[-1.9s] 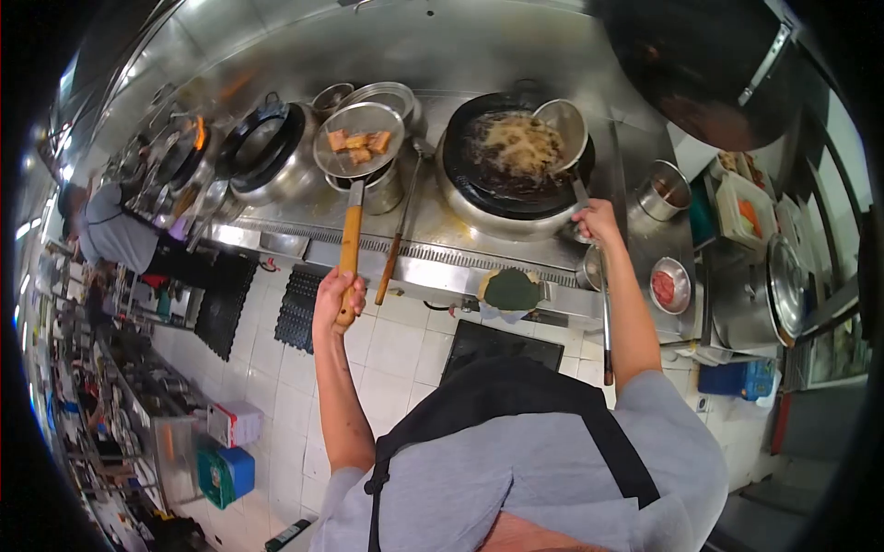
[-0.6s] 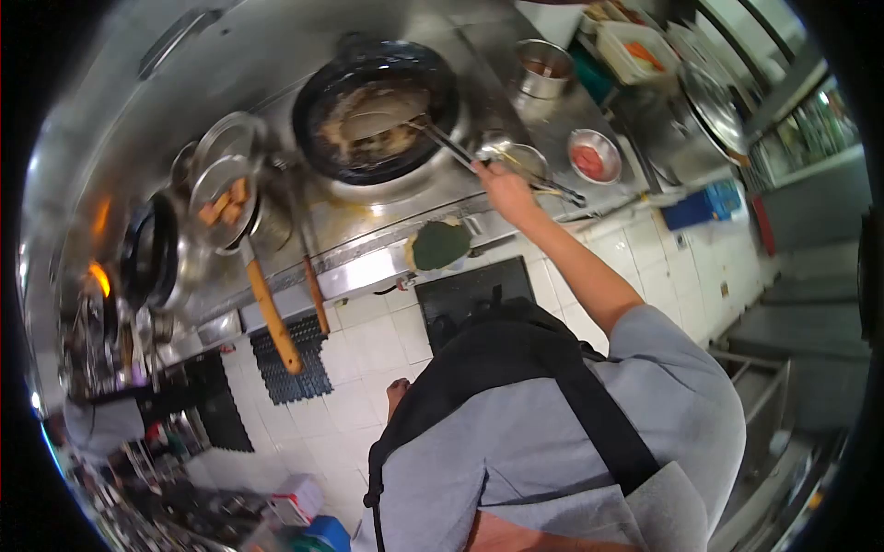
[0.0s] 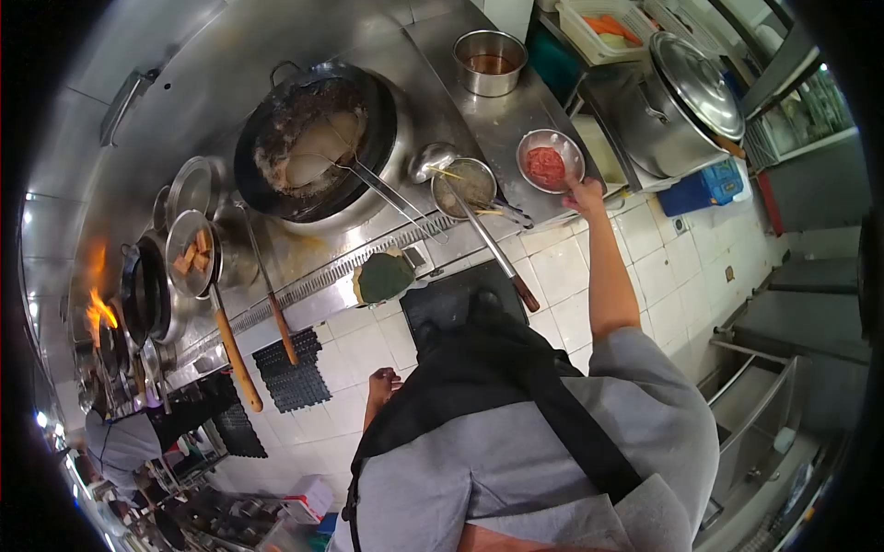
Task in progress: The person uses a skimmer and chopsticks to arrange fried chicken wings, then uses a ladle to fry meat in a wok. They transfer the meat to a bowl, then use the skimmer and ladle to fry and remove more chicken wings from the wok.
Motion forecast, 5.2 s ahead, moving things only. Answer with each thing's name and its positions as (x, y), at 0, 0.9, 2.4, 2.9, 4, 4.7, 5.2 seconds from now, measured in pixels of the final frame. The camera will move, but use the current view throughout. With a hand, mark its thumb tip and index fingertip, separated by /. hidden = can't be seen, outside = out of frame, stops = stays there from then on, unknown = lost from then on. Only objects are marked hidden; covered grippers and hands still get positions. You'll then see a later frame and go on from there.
mesh skimmer with wooden handle: (211, 290) (211, 290) (211, 290) (211, 290) (211, 290) (222, 274) (179, 300)
small steel bowl: (550, 161) (364, 267) (236, 123) (217, 143) (189, 388) (291, 477) (279, 524)
metal tongs: (495, 207) (452, 178) (313, 106) (300, 113) hidden hidden hidden
golden fried chicken pieces: (193, 254) (193, 254) (193, 254) (193, 254) (193, 254) (193, 258) (152, 286)
portion of sliced meat: (546, 167) (369, 277) (249, 130) (249, 136) hidden hidden hidden
left hand: (392, 370)/(394, 369) (348, 303)/(349, 294) (228, 147)/(228, 145) (212, 163)/(215, 163) (209, 421)/(208, 413) (316, 488)/(316, 485) (296, 527)/(297, 525)
right hand: (570, 176)/(571, 188) (454, 203)/(454, 190) (307, 113)/(309, 101) (296, 127)/(296, 115) (510, 158)/(508, 143) (231, 353)/(238, 355) (197, 390)/(196, 383)

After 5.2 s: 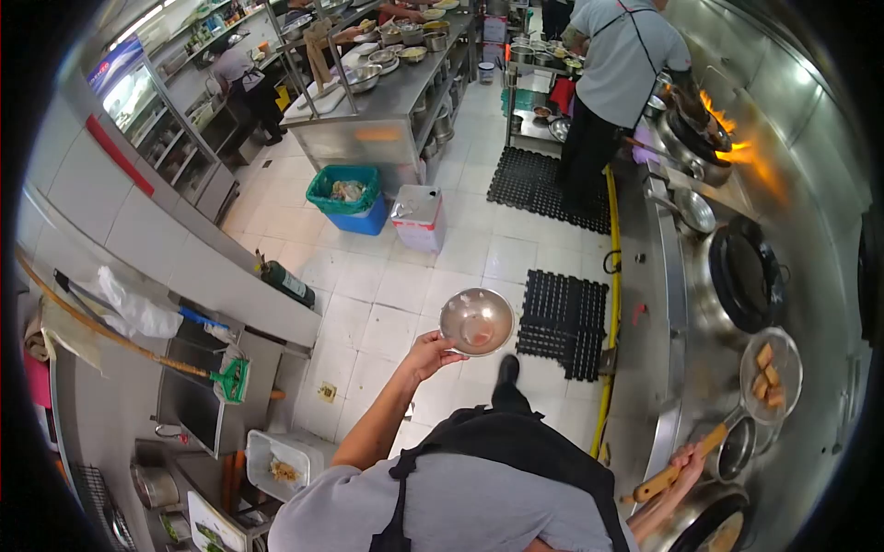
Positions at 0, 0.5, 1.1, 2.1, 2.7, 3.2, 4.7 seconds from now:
mesh skimmer with wooden handle: (742, 411) (544, 170) (394, 67) (540, 209) (679, 346) (651, 356) (761, 386)
small steel bowl: (477, 322) (423, 223) (388, 142) hidden hidden hidden hidden
metal spatula with wooden handle: (671, 490) (671, 490) (671, 490) (671, 490) (671, 490) (671, 490) (694, 503)
golden fried chicken pieces: (768, 377) (527, 131) (372, 51) hidden hidden hidden hidden
left hand: (455, 340)/(455, 340) (411, 243)/(412, 244) (377, 154)/(379, 156) (387, 286)/(387, 289) (494, 303)/(492, 309) (556, 423)/(563, 414) (742, 412)/(744, 408)
right hand: (702, 443)/(703, 432) (558, 191)/(549, 189) (389, 75)/(391, 74) (526, 202)/(528, 204) (622, 380)/(628, 370) (571, 493)/(574, 493) (663, 518)/(674, 519)

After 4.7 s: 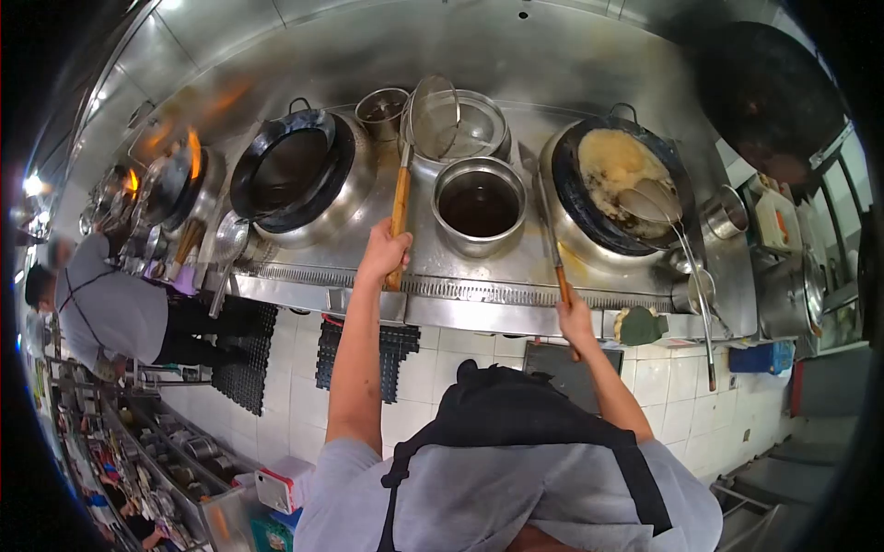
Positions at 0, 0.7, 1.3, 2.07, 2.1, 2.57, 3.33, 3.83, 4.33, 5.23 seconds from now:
mesh skimmer with wooden handle: (409, 152) (400, 154) (373, 143) (446, 185) (453, 194) (481, 256) stops
metal spatula with wooden handle: (551, 241) (487, 175) (551, 207) (583, 249) (584, 252) (598, 268) (550, 284) stops
left hand: (411, 237)/(408, 229) (395, 235)/(392, 231) (366, 245)/(360, 228) (463, 305)/(460, 301) (472, 316)/(469, 312) (506, 378)/(508, 361) (494, 504)/(492, 506) (472, 472)/(473, 470) (518, 472)/(517, 471) (557, 454)/(557, 454)
right hand: (560, 303)/(565, 281) (527, 232)/(527, 204) (564, 268)/(573, 241) (596, 305)/(596, 277) (601, 311)/(598, 283) (641, 321)/(630, 298) (574, 384)/(575, 371) (655, 430)/(654, 429) (703, 295)/(705, 273) (706, 305)/(706, 288)

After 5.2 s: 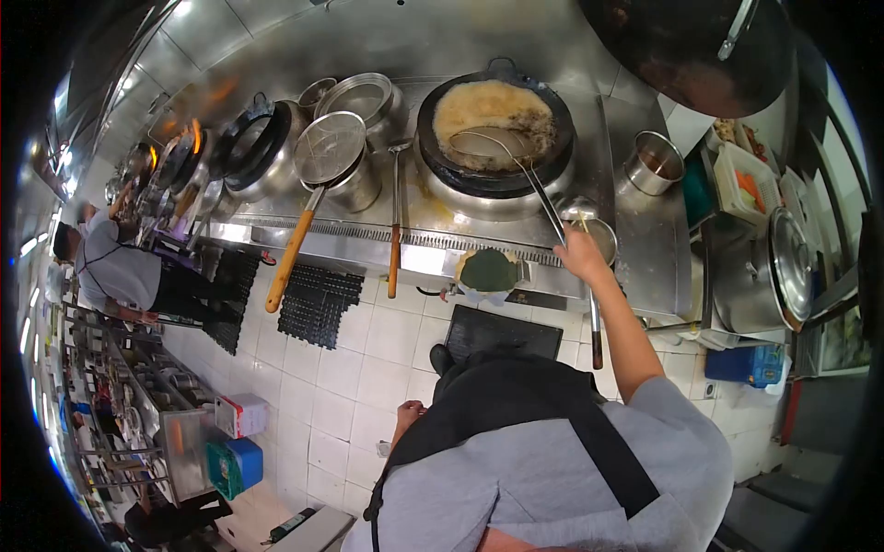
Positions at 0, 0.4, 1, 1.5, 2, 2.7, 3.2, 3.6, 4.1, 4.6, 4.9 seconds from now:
metal spatula with wooden handle: (396, 217) (396, 217) (396, 217) (396, 217) (404, 189) (524, 158) (527, 153) (541, 156) (521, 161) (533, 156) (526, 157)
left hand: (419, 403)/(421, 404) (426, 395)/(425, 397) (517, 298)/(520, 295) (406, 382)/(411, 381) (391, 443)/(395, 447) (403, 396)/(405, 393) (422, 397)/(423, 395) (422, 400)/(423, 398) (421, 397)/(424, 398) (427, 407)/(429, 409) (422, 399)/(424, 399)
right hand: (563, 247)/(566, 228) (558, 326)/(559, 321) (604, 372)/(608, 360) (434, 297)/(434, 280) (403, 215)/(408, 221) (560, 206)/(553, 192) (543, 189)/(544, 188) (547, 180)/(547, 187) (540, 180)/(533, 183) (549, 198)/(550, 203) (547, 202)/(548, 205)

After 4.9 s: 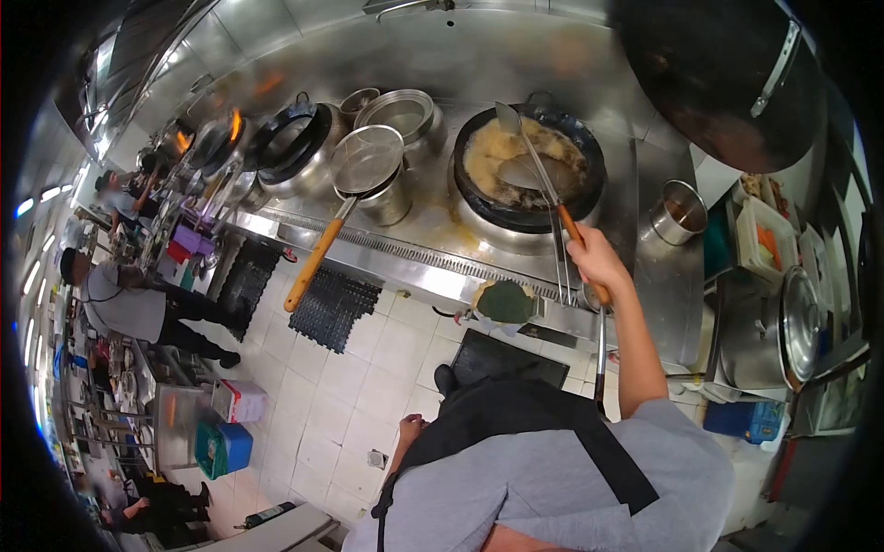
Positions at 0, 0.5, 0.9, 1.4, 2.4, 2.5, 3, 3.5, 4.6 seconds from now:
metal spatula with wooden handle: (555, 199) (564, 224) (541, 233) (557, 213) (546, 193) (546, 194) (563, 198) (538, 197) (433, 222)
left hand: (422, 416)/(424, 416) (428, 429)/(427, 429) (428, 417)/(429, 418) (427, 422)/(425, 421) (422, 429)/(422, 427) (424, 429)/(423, 428) (426, 428)/(424, 428) (421, 424)/(426, 425) (374, 394)/(379, 392)
right hand: (570, 245)/(571, 248) (603, 282)/(592, 262) (578, 285)/(575, 259) (583, 263)/(576, 244) (567, 206)/(557, 209) (570, 213)/(558, 214) (570, 235)/(565, 229) (554, 237)/(546, 228) (433, 259)/(437, 241)

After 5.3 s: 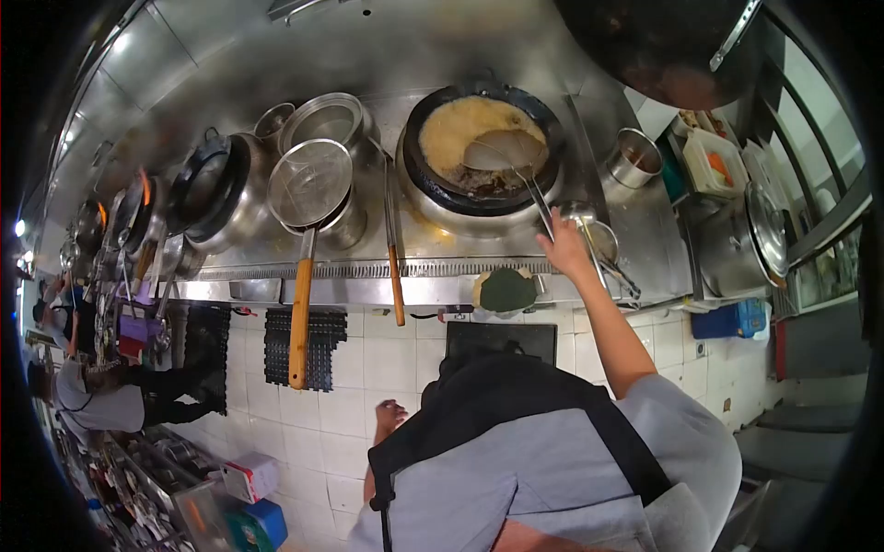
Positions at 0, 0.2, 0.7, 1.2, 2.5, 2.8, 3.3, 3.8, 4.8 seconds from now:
mesh skimmer with wooden handle: (309, 235) (309, 235) (307, 234) (315, 234) (354, 247) (355, 236) (360, 201) (429, 183) (397, 165)
fine mesh skimmer with metal handle: (525, 174) (529, 172) (554, 173) (550, 186) (510, 138) (496, 157) (513, 165) (545, 100) (557, 137)
portion of sliced meat: hidden hidden hidden hidden hidden hidden (469, 134) (471, 127) (421, 108)
left hand: (395, 400)/(397, 398) (364, 371)/(366, 367) (282, 358)/(293, 341) (326, 312)/(335, 302) (397, 350)/(391, 341) (397, 336)/(391, 324) (399, 302)/(394, 289) (436, 272)/(438, 267) (393, 248)/(401, 246)
right hand: (545, 237)/(555, 210) (564, 238)/(570, 212) (612, 228)/(607, 209) (604, 251)/(602, 228) (547, 174)/(547, 179) (540, 188)/(541, 193) (574, 207)/(565, 204) (587, 160)/(581, 138) (622, 200)/(611, 175)

